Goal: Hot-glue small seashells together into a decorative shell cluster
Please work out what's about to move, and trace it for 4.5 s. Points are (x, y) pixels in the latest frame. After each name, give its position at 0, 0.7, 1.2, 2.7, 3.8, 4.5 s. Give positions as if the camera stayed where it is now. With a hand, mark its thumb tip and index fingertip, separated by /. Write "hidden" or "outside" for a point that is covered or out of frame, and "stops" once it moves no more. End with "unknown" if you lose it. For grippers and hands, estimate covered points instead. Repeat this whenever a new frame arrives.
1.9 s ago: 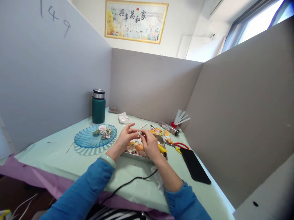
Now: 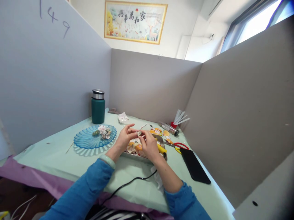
right hand: (141, 137)/(139, 133) (143, 134)/(140, 131) (141, 135)/(141, 127) (140, 137)/(139, 134) (143, 133)/(142, 132) (143, 132)/(142, 131)

